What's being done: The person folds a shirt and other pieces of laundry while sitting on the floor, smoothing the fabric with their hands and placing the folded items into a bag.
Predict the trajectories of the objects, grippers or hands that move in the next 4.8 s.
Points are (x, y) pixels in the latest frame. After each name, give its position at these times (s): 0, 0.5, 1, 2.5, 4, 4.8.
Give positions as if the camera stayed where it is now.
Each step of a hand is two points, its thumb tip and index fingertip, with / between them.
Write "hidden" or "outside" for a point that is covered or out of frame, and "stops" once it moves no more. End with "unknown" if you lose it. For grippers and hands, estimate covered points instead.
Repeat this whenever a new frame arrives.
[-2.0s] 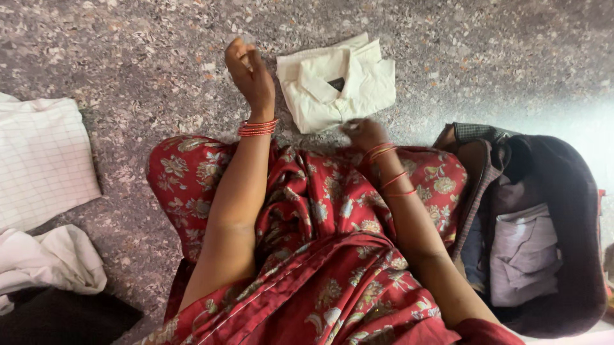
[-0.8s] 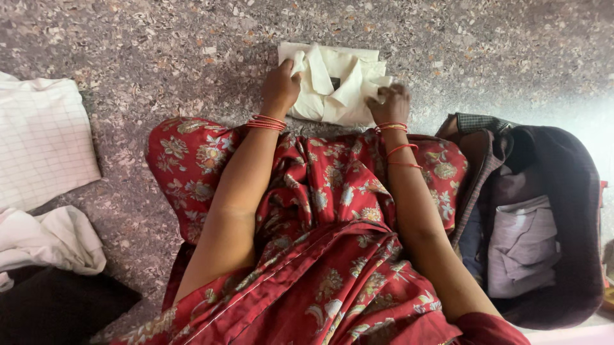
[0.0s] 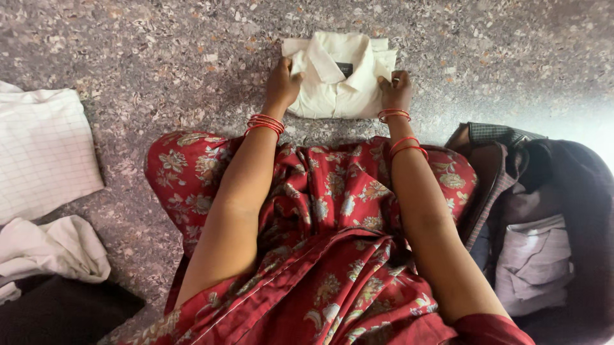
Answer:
left hand: (304, 71)/(292, 60) (288, 59)/(284, 52) (296, 72)/(294, 50) (320, 73)/(306, 69) (301, 70)/(283, 56) (154, 164)/(157, 162)
right hand: (380, 79)/(390, 78) (381, 76)/(387, 83) (382, 82)/(385, 78) (374, 75)/(378, 81) (372, 93)/(385, 93) (368, 103)/(377, 92)

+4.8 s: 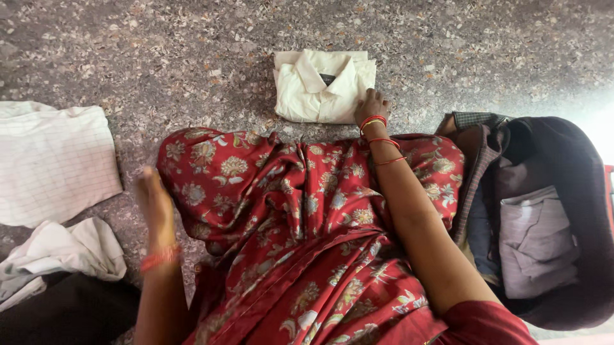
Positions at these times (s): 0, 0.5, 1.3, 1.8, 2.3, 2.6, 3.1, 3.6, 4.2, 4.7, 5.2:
folded cream collared shirt: (323, 87) (326, 87) (333, 91) (326, 97) (330, 111) (363, 107) (508, 221) (548, 231) (530, 218) (522, 210) (559, 254)
left hand: (156, 168)/(161, 167) (194, 217)/(203, 210) (161, 85)/(165, 89) (294, 93)/(268, 82) (310, 102)/(311, 98) (339, 103)/(342, 84) (514, 187)/(518, 183) (551, 184)/(562, 163) (555, 218)/(575, 208) (512, 209)/(518, 208) (465, 198)/(467, 188)
right hand: (361, 102)/(370, 92) (361, 102)/(370, 91) (371, 90)/(395, 82) (353, 94)/(390, 80) (362, 110)/(380, 100) (410, 117)/(433, 103) (576, 245)/(613, 229) (612, 249)/outside (565, 230)/(587, 227) (536, 209)/(561, 216) (501, 215)/(513, 219)

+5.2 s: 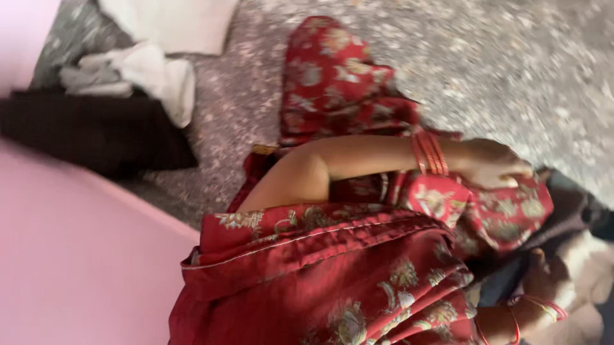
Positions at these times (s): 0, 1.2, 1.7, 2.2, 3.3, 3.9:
folded cream collared shirt: (583, 283) (587, 221) stops
white long-sleeved shirt: (153, 75) (118, 29) (413, 41) (419, 38) (471, 31) (441, 55)
left hand: (512, 189)/(518, 179) (84, 15)/(88, 27) outside outside outside (405, 73)/(414, 62)
right hand: (540, 223)/(552, 231) (190, 78)/(163, 48) (507, 13)/(566, 1) (446, 67)/(459, 55) (462, 23)/(476, 9) (505, 39)/outside

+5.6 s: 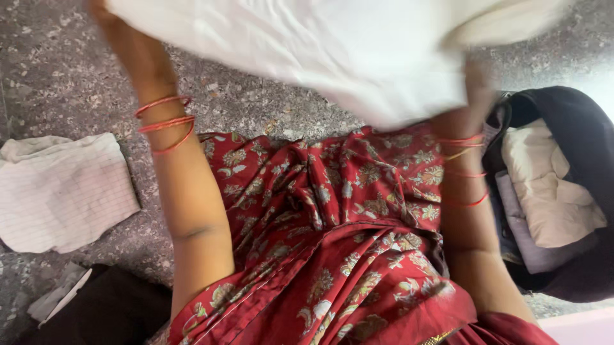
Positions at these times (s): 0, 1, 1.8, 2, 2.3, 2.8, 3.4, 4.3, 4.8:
white long-sleeved shirt: (341, 43) (272, 31) (270, 21) (275, 20) (282, 24) (277, 24) (282, 25) (305, 49) (303, 49)
left hand: outside (203, 83)/(184, 59) (226, 74)/(194, 58) (254, 77)/(214, 62) (253, 84)/(214, 54) (263, 80)/(224, 57) (266, 92)/(229, 60) (244, 107)/(232, 99) (225, 96)/(216, 90)
right hand: (450, 77)/(447, 63) (318, 133)/(307, 115) (346, 100)/(342, 95) (367, 46)/(365, 24) (357, 64)/(373, 46) (377, 57)/(382, 42) (393, 48)/(396, 34) (391, 108)/(399, 92) (394, 97)/(395, 68)

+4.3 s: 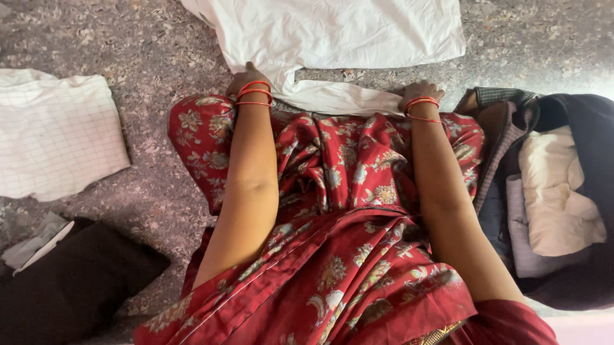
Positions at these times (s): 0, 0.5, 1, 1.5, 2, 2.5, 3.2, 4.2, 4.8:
white long-sleeved shirt: (331, 27) (330, 26) (328, 15) (328, 24) (328, 19) (313, 14) (315, 11) (304, 13) (306, 44)
left hand: (259, 76)/(247, 65) (241, 60)/(232, 52) (222, 34)/(218, 23) (236, 66)/(233, 65) (241, 35)/(240, 31) (196, 40)/(193, 37) (216, 38)/(198, 28) (235, 58)/(214, 46) (235, 53)/(221, 53)
right hand: (404, 102)/(414, 89) (409, 92)/(416, 63) (410, 96)/(416, 66) (426, 84)/(436, 64) (441, 67)/(442, 64) (458, 58)/(456, 58) (414, 50)/(421, 43) (435, 39)/(424, 32) (423, 76)/(428, 79)

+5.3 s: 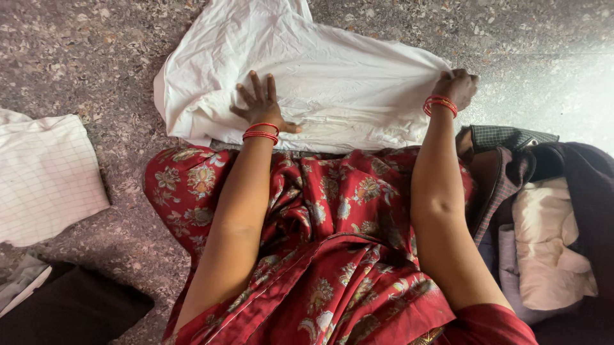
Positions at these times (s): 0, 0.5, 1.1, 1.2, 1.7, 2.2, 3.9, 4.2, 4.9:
white long-sleeved shirt: (302, 88) (294, 91) (297, 78) (293, 77) (293, 85) (288, 89) (291, 88) (277, 96) (286, 91)
left hand: (301, 132)/(270, 73) (303, 103)/(272, 70) (299, 105)/(273, 65) (298, 103)/(271, 63) (303, 113)/(270, 74) (312, 112)/(281, 61) (312, 122)/(277, 57) (305, 89)/(265, 53) (204, 37)/(215, 56)
right hand: (440, 79)/(446, 77) (445, 63)/(445, 61) (469, 44)/(471, 40) (421, 63)/(420, 60) (398, 104)/(408, 90) (299, 10)/(307, 5) outside outside (416, 45)/(409, 30)

